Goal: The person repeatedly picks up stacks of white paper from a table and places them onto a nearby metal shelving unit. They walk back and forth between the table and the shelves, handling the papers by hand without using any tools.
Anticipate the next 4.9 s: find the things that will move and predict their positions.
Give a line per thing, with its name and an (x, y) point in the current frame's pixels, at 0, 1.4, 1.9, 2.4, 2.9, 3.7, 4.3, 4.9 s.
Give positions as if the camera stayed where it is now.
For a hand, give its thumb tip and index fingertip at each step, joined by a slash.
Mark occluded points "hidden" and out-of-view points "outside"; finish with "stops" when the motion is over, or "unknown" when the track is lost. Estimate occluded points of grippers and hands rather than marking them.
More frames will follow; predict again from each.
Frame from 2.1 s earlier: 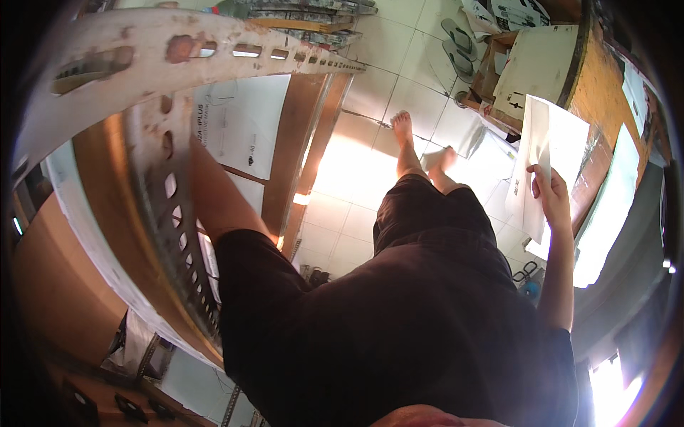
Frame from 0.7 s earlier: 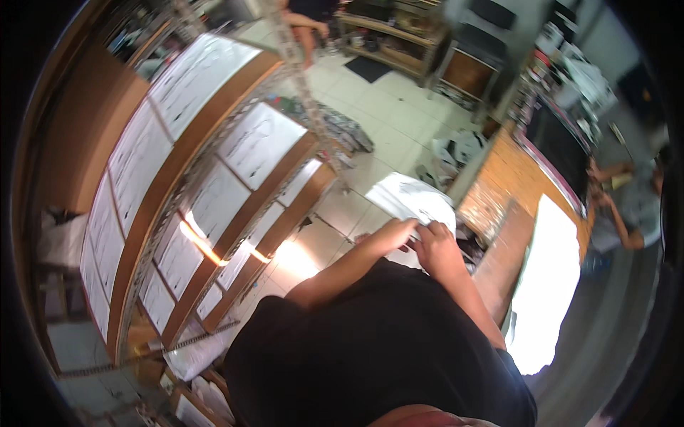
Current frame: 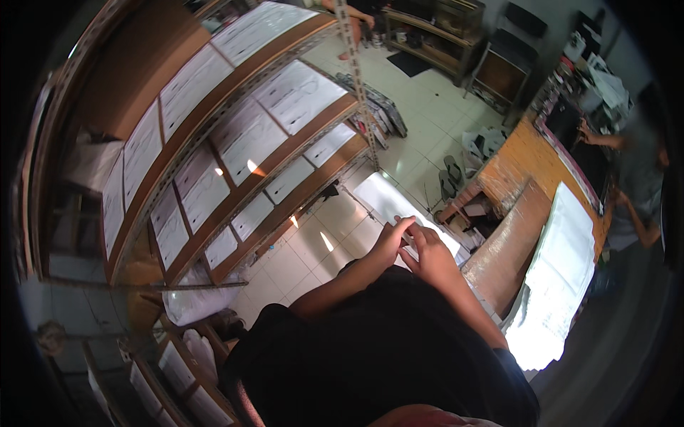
white printed mask bag: (404, 213) (278, 247) (328, 217) (351, 217) (345, 215) (280, 196) (268, 176) (261, 169)
white printed mask bag: hidden (586, 157) (586, 157) (586, 157) (559, 200) (506, 207) (421, 186) (392, 179)
left hand: (408, 220)/(412, 224) (286, 253)/(285, 251) (327, 220)/(323, 221) (327, 218)/(325, 218) (322, 217)/(317, 218) (247, 179)/(242, 176) (236, 157)/(228, 150) (234, 146)/(228, 141)
right hand: (404, 251)/(412, 227) (413, 291)/(416, 289) (528, 246)/(528, 246) (550, 236)/(559, 236) (546, 244)/(552, 232) (483, 221)/(496, 218) (416, 181)/(424, 183) (402, 177)/(408, 180)

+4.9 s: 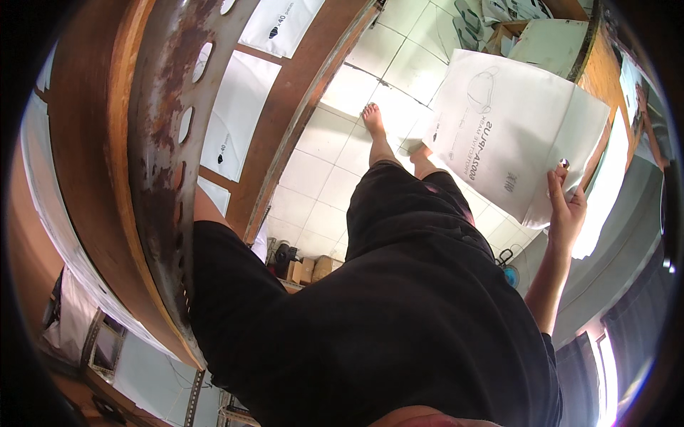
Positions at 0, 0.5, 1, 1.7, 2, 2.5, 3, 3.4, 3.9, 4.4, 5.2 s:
white printed mask bag: (235, 112) (232, 126) stops
white printed mask bag: (511, 133) (486, 123) (477, 92) (406, 94) (341, 346) (384, 418) (397, 370) (474, 230) (509, 208) (493, 226) (508, 210)
left hand: (173, 111)/(159, 112) (368, 83)/(364, 71) (490, 125)/(481, 123) (431, 249)/(411, 197) outside outside outside (399, 340)/(381, 312) (497, 264)/(485, 244) (502, 250)/(488, 227) (505, 243)/(494, 220)
right hand: (552, 176)/(552, 172) (532, 150)/(535, 150) (461, 167)/(475, 133) (535, 201)/(532, 189) (484, 198)/(475, 198) (470, 215)/(469, 207) (465, 219)/(460, 215) (468, 222)/(464, 210) (516, 201)/(512, 195) (560, 189)/(548, 198) (558, 184)/(547, 195)

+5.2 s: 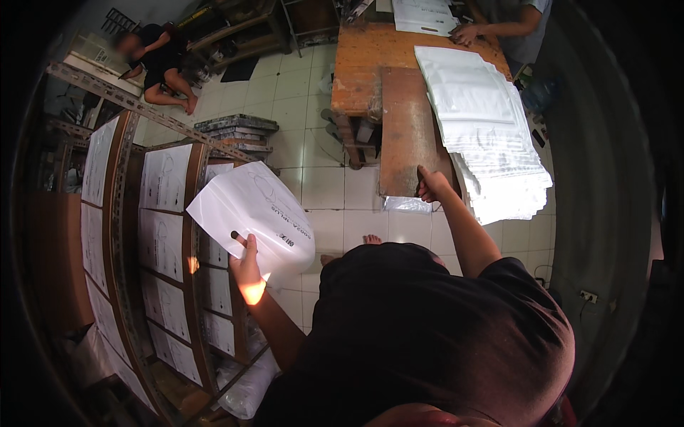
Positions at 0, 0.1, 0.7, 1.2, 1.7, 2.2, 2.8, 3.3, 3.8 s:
white printed mask bag: (254, 219) (255, 222) (251, 233) (259, 239) (248, 240) (250, 276) outside outside outside
white printed mask bag: (424, 15) (424, 15) (424, 15) (424, 15) (400, 82) (370, 98) (319, 263) (294, 308) (281, 331)
left hand: (250, 238)/(243, 230) (248, 237)/(242, 230) (247, 237)/(241, 242) (243, 244)/(240, 244) (234, 258)/(232, 259) (237, 301)/(233, 300) outside outside outside
right hand: (420, 167)/(423, 186) (420, 167)/(423, 186) (419, 167)/(423, 186) (420, 167)/(424, 186) (437, 137)/(437, 120) (421, 133)/(420, 127) (309, 209)/(310, 204) (283, 260)/(286, 254) (271, 287)/(274, 283)

